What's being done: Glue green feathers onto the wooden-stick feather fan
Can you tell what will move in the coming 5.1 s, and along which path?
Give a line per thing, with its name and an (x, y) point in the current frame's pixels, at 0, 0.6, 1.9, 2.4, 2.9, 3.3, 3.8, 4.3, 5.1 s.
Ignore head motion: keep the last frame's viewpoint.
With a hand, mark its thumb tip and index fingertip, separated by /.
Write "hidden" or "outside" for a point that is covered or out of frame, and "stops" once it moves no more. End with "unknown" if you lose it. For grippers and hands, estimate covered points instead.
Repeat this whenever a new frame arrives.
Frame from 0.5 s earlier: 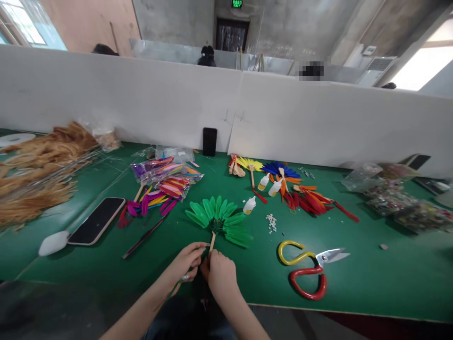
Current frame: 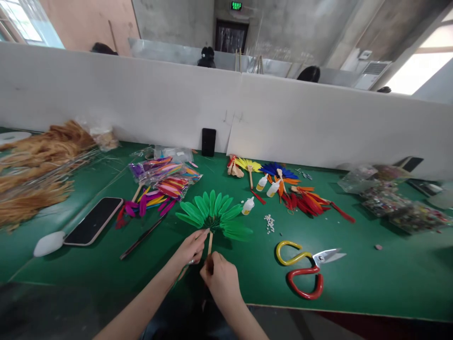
green feather fan with wooden handle: (212, 222) (206, 222) (204, 222) stops
left hand: (208, 232)/(209, 237) (208, 224)/(196, 245) (206, 225)/(201, 236) (207, 226)/(199, 237) stops
right hand: (211, 265)/(208, 266) (205, 269)/(203, 270) (230, 223)/(239, 235) (231, 221)/(239, 235) unknown

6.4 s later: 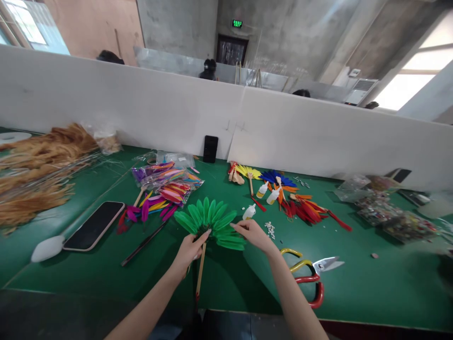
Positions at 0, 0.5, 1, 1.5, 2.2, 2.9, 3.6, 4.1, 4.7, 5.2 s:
right hand: (231, 225)/(236, 238) (234, 214)/(232, 227) (232, 217)/(235, 227) (235, 219)/(235, 232) (234, 211)/(231, 216) (243, 220)/(237, 217) (202, 249)/(200, 243) (201, 247)/(198, 245) (219, 241)/(212, 241) (231, 216)/(229, 224)

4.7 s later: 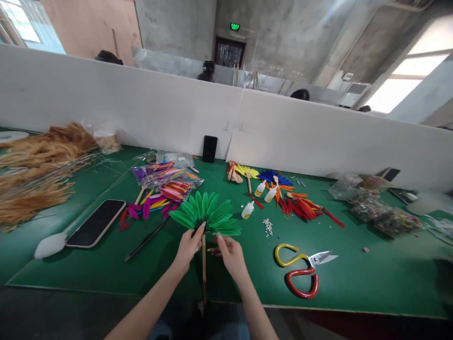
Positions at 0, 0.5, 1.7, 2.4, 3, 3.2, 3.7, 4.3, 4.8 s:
left hand: (207, 224)/(201, 239) (208, 223)/(201, 237) (207, 224)/(203, 237) (207, 222)/(202, 236) (209, 219)/(204, 234) (209, 220)/(204, 235) (209, 220)/(205, 234) (210, 220)/(205, 234) (208, 219)/(206, 231)
right hand: (219, 236)/(213, 237) (231, 212)/(229, 220) (232, 211)/(232, 221) (241, 225)/(231, 226) (209, 227)/(205, 227) (211, 225)/(207, 228) (210, 223)/(207, 229) (212, 220)/(207, 230) (208, 216)/(204, 225)

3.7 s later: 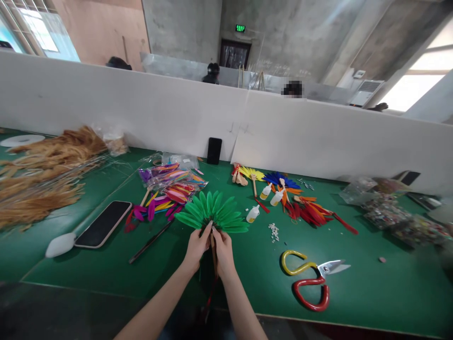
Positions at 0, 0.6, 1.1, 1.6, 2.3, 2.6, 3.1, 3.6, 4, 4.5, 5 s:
green feather fan with wooden handle: (211, 220) (211, 220) (210, 217) (210, 217) (215, 218) (210, 221) (210, 228) (210, 227) (210, 224) (215, 230) (215, 226)
left hand: (213, 224)/(209, 238) (214, 224)/(209, 238) (212, 223)/(210, 234) (212, 222)/(213, 232) (201, 229)/(202, 235) (195, 230)/(196, 238) (191, 232)/(194, 239) (199, 248)/(203, 259) (203, 245)/(204, 258) (200, 247)/(203, 242) (211, 244)/(215, 227)
right hand: (214, 227)/(211, 233) (216, 224)/(211, 234) (212, 220)/(208, 229) (213, 221)/(208, 231) (216, 219)/(211, 228) (210, 222)/(207, 229) (205, 243)/(208, 232) (206, 240)/(209, 230) (212, 258)/(211, 247) (264, 247)/(258, 246) (243, 229)/(242, 227)

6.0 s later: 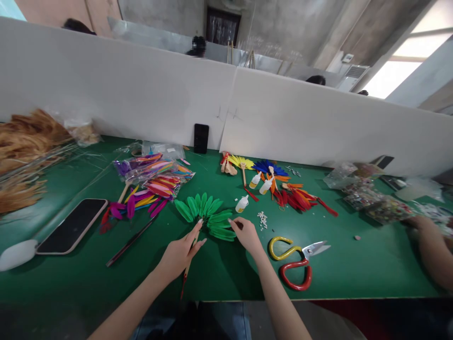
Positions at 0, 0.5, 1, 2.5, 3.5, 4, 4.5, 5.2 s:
left hand: (201, 242)/(203, 221) (200, 241)/(203, 220) (202, 243)/(204, 222) (193, 239)/(197, 222) (211, 226)/(202, 225) (211, 224)/(201, 226) (196, 231)/(202, 218) (200, 244)/(209, 226)
right hand: (229, 219)/(231, 229) (229, 218)/(231, 229) (229, 218)/(230, 228) (232, 225)/(233, 234) (224, 236)/(226, 247) (222, 239)/(228, 252) (227, 227)/(230, 240) (229, 217)/(231, 230)

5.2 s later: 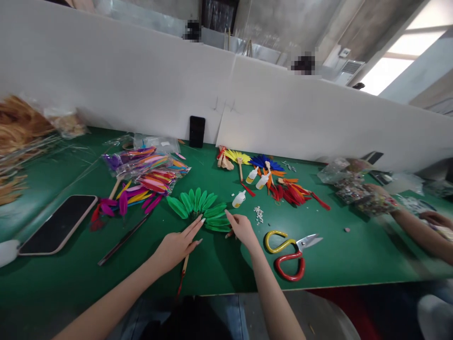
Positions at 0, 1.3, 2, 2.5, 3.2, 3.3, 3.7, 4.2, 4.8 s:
left hand: (196, 240)/(205, 222) (196, 238)/(203, 222) (196, 238)/(203, 223) (196, 239)/(203, 223) (196, 239)/(203, 222) (196, 239)/(203, 222) (196, 239)/(204, 222) (196, 238)/(204, 222) (171, 229)/(174, 215)
right hand: (225, 212)/(228, 226) (222, 207)/(221, 205) (222, 202)/(220, 202) (222, 206)/(219, 206) (215, 205)/(216, 200) (215, 204)/(216, 200) (223, 200)/(216, 196) (208, 230)/(205, 213) (191, 237)/(191, 217)

